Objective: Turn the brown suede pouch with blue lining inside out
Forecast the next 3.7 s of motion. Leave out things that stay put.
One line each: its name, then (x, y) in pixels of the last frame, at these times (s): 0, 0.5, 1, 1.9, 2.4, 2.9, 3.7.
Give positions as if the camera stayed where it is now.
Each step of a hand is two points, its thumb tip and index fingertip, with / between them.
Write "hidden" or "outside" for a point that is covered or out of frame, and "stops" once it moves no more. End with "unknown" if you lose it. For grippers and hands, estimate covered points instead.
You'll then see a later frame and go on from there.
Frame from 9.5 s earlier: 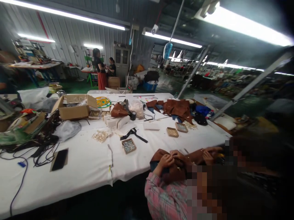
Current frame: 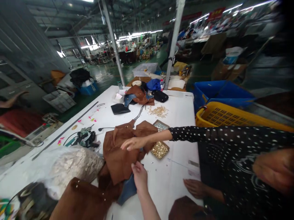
right hand: (132, 166)/(132, 165) outside/(111, 219) outside outside outside outside outside

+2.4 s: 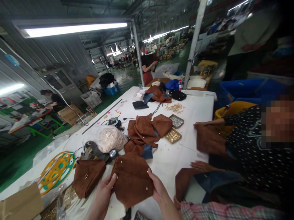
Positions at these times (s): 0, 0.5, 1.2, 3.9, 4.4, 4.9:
brown suede pouch with blue lining: (132, 178) (132, 182) (130, 181) (130, 190) stops

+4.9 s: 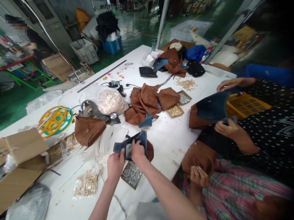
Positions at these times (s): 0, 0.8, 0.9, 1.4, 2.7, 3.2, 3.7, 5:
brown suede pouch with blue lining: (133, 147) (135, 148) (135, 148) (136, 150) (155, 158) (157, 160) (154, 161) (145, 160)
left hand: (123, 149)/(120, 162) (119, 146)/(120, 157) (119, 147)/(120, 157) (119, 146)/(118, 151) (149, 146)/(147, 142) (152, 152)/(149, 145) (144, 159)/(149, 149) (142, 148)/(143, 148)
right hand: (136, 147)/(135, 142) (161, 154)/(162, 146) (163, 155)/(164, 145) (164, 161)/(160, 156) (159, 163)/(154, 154) (163, 166)/(161, 164) (156, 168)/(155, 159) (155, 146)/(154, 151)

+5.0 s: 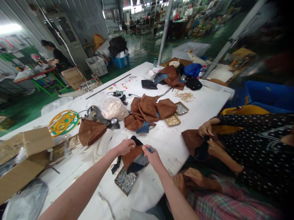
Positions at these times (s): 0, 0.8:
left hand: (133, 147)/(135, 147) (129, 142)/(129, 144)

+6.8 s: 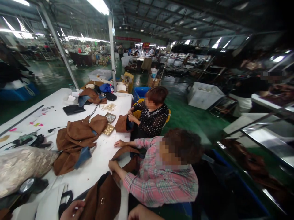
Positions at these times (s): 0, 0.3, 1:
brown suede pouch with blue lining: hidden (98, 198) (90, 207)
right hand: outside (118, 213)/(118, 203) (96, 204)/(95, 198)

